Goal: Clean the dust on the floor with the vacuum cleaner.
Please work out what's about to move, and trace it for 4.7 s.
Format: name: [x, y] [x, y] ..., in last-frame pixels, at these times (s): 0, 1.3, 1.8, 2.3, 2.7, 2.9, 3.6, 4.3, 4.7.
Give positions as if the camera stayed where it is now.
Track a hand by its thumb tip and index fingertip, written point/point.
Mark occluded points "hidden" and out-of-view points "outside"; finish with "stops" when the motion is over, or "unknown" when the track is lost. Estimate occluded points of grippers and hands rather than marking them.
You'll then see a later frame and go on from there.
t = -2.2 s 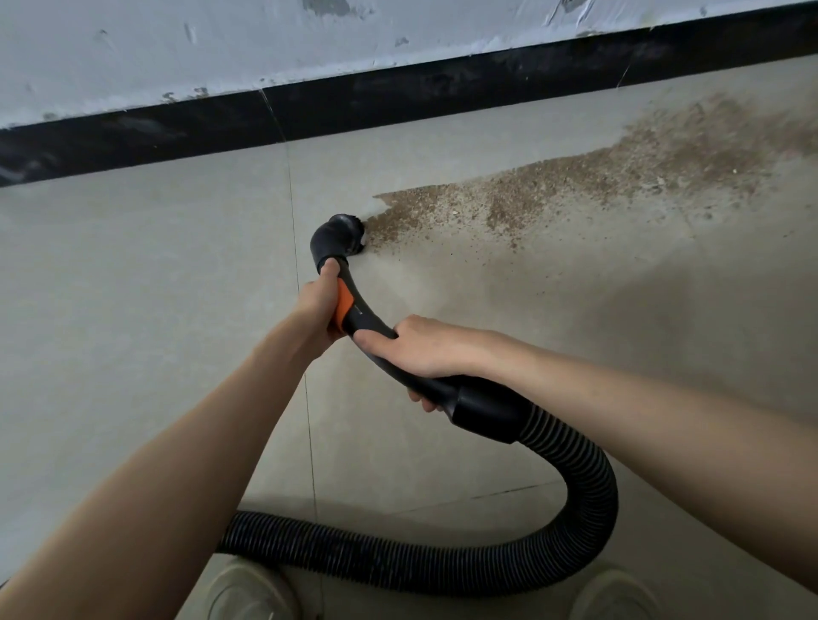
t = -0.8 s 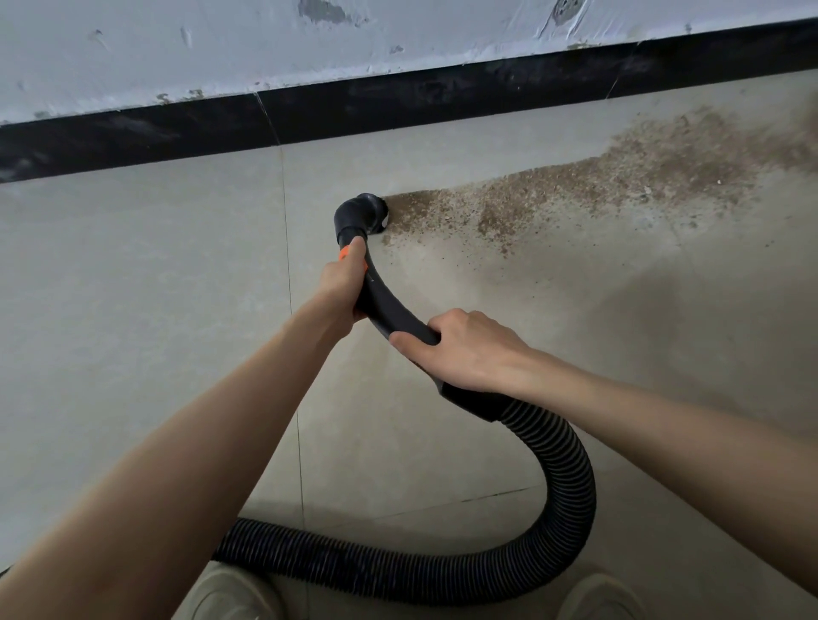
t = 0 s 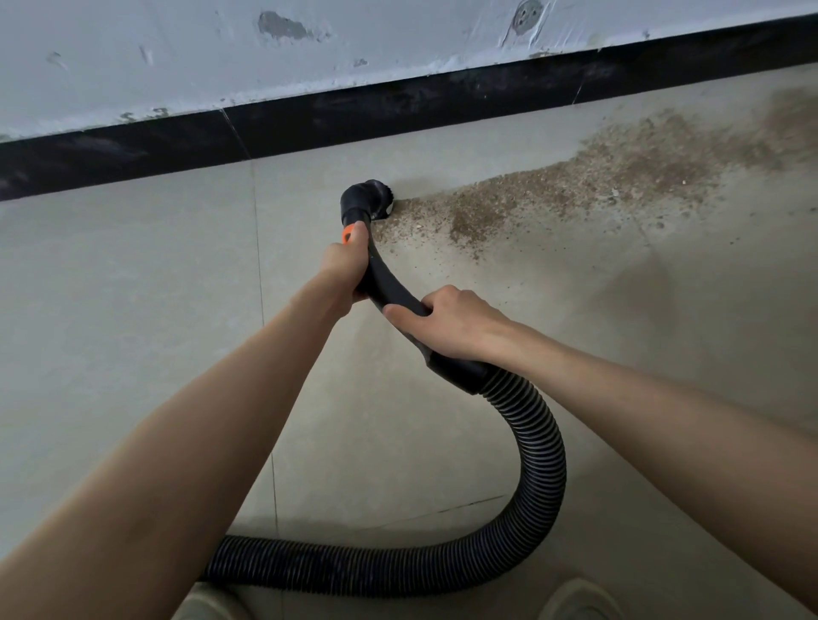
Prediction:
black vacuum hose with orange-trimmed handle and nozzle: [390, 290] [446, 268] [486, 253] [530, 240] [558, 223] [574, 212] [574, 198] [414, 284] [337, 336]
left hand: [364, 230]/[368, 252] [419, 203]/[417, 227] [461, 195]/[458, 218] [508, 180]/[500, 204] [538, 165]/[529, 189] [562, 156]/[552, 180] [568, 139]/[556, 169] [387, 212]/[390, 235] [300, 271]/[314, 292]
right hand: [384, 304]/[424, 333] [442, 274]/[484, 313] [492, 259]/[528, 297] [539, 243]/[569, 282] [568, 224]/[601, 261] [585, 215]/[613, 253] [580, 201]/[613, 232] [412, 292]/[452, 331] [331, 353]/[385, 381]

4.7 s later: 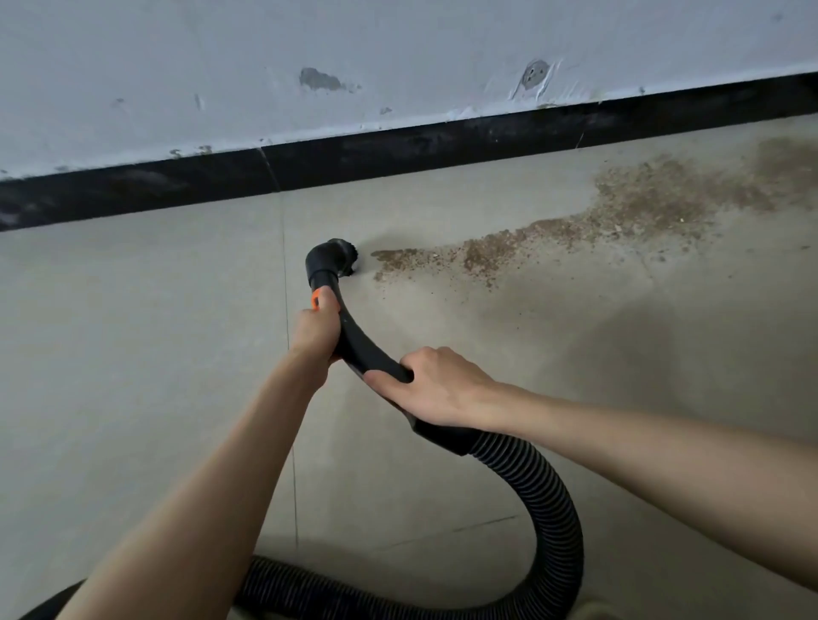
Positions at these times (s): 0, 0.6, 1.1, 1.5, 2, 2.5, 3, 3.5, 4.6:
black vacuum hose with orange-trimmed handle and nozzle: [364, 354] [377, 339] [405, 334] [430, 333] [480, 330] [534, 318] [581, 297] [612, 280] [404, 353]
left hand: [329, 293]/[340, 313] [351, 282]/[360, 301] [379, 273]/[387, 294] [405, 272]/[415, 291] [453, 270]/[463, 290] [505, 256]/[511, 278] [557, 236]/[559, 260] [596, 214]/[587, 240] [362, 301]/[374, 314]
right hand: [362, 369]/[411, 396] [372, 353]/[417, 385] [399, 348]/[444, 381] [427, 347]/[468, 383] [482, 344]/[530, 381] [541, 330]/[579, 369] [589, 305]/[627, 345] [622, 284]/[653, 324] [414, 370]/[470, 389]

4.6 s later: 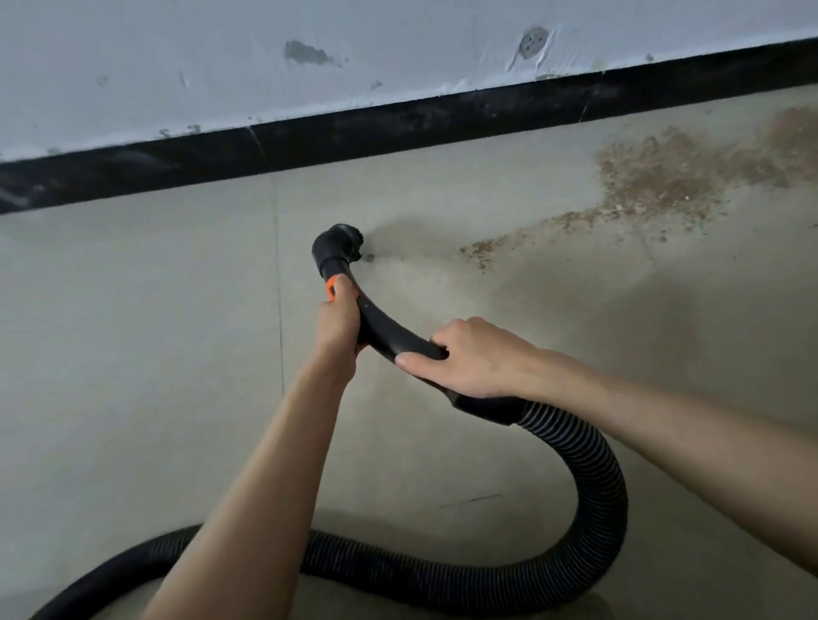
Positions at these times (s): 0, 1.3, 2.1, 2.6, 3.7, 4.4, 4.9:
black vacuum hose with orange-trimmed handle and nozzle: [387, 336] [349, 345] [361, 350] [427, 341] [590, 276] [527, 275] [381, 350]
left hand: [348, 284]/[361, 297] [324, 285]/[340, 308] [349, 287]/[355, 312] [410, 272]/[414, 302] [578, 220]/[578, 247] [514, 220]/[516, 246] [366, 287]/[373, 312]
right hand: [393, 353]/[450, 372] [336, 358]/[388, 393] [347, 359]/[396, 408] [415, 345]/[454, 392] [594, 280]/[626, 328] [528, 279]/[563, 322] [372, 360]/[421, 404]

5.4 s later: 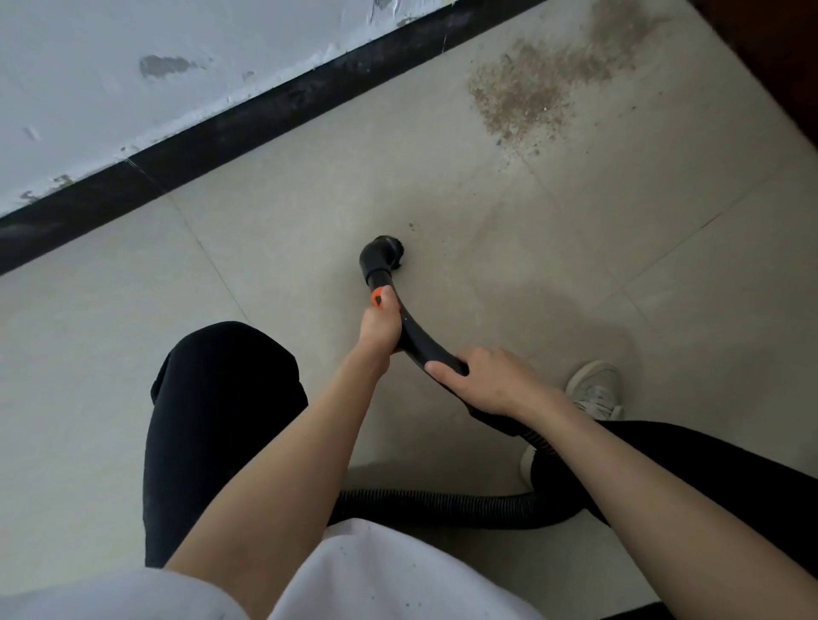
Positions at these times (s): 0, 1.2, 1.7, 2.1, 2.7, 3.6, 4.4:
black vacuum hose with orange-trimmed handle and nozzle: [423, 348] [474, 318] [495, 283] [522, 264] [546, 263] [556, 203] [547, 172]
left hand: [389, 290]/[399, 311] [449, 259]/[454, 281] [461, 236]/[467, 254] [489, 219]/[496, 239] [515, 214]/[510, 240] [531, 180]/[528, 202] [522, 153]/[526, 168]
right hand: [424, 361]/[462, 385] [476, 326]/[509, 360] [511, 291]/[546, 319] [540, 273]/[568, 300] [562, 269]/[590, 296] [573, 201]/[585, 219] [556, 174]/[581, 191]

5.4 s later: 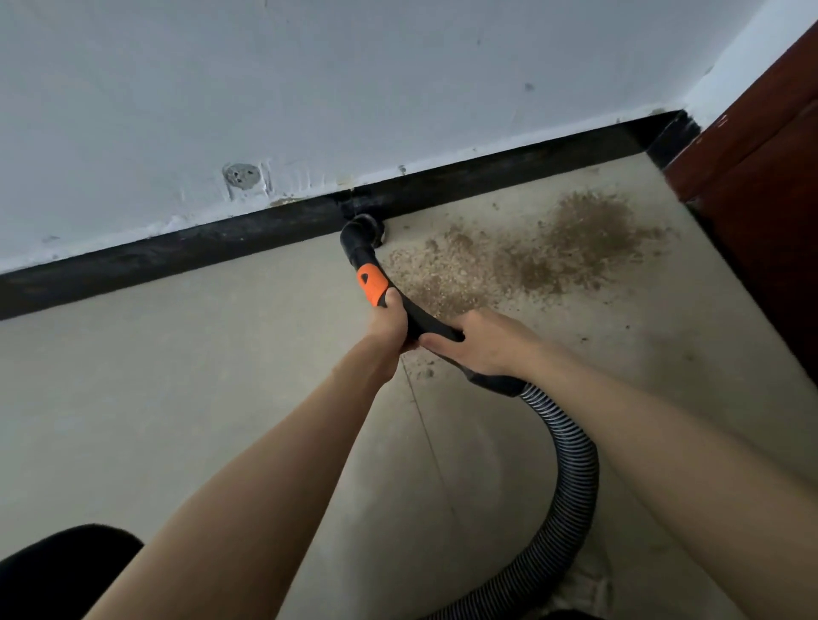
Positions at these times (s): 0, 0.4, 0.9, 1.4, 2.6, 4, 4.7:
black vacuum hose with orange-trimmed handle and nozzle: [423, 323] [476, 308] [522, 297] [562, 272] [363, 366] [498, 321] [566, 282]
left hand: [392, 291]/[399, 308] [450, 273]/[450, 291] [498, 260]/[491, 278] [550, 235]/[539, 255] [333, 315]/[345, 333] [477, 263]/[468, 285] [556, 229]/[548, 260]
right hand: [416, 334]/[455, 354] [476, 316]/[507, 344] [519, 305]/[553, 335] [554, 277]/[586, 310] [359, 379]/[411, 399] [499, 331]/[531, 368] [563, 289]/[596, 326]

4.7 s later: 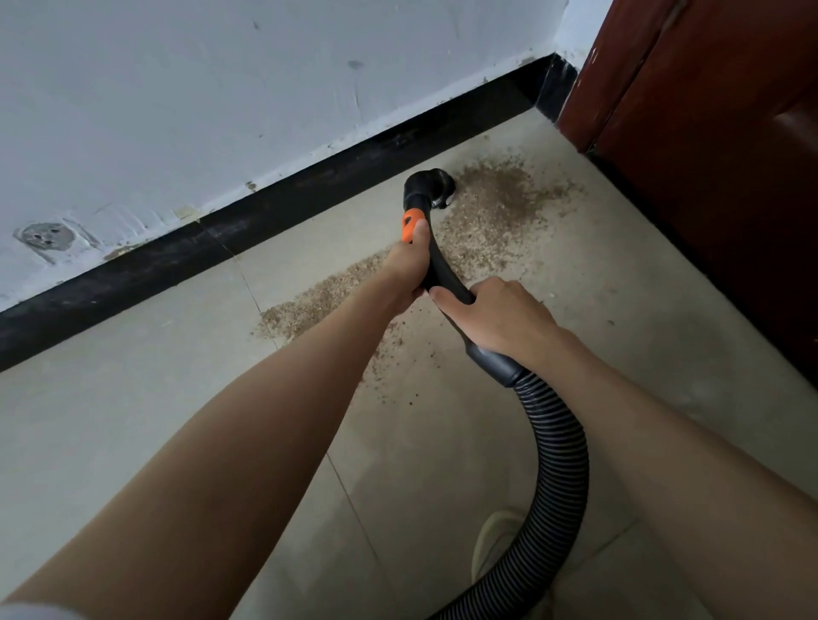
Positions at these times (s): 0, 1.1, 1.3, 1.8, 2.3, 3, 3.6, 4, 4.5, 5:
black vacuum hose with orange-trimmed handle and nozzle: [442, 275] [231, 458] [256, 453] [322, 402] [402, 355] [451, 291] [301, 375] [249, 481] [299, 505] [362, 449]
left hand: [423, 217]/[429, 252] [191, 410]/[229, 416] [218, 403]/[254, 407] [288, 347]/[321, 367] [372, 296]/[390, 321] [429, 230]/[434, 261] [272, 316]/[290, 333] [217, 413]/[251, 417] [260, 436]/[289, 457] [320, 394]/[336, 408]
right hand: [429, 287]/[475, 320] [210, 489]/[294, 494] [230, 486]/[315, 497] [304, 428]/[377, 451] [391, 373]/[445, 416] [438, 302]/[487, 336] [278, 398]/[336, 432] [213, 519]/[284, 550] [270, 547]/[340, 571] [357, 486]/[426, 500]

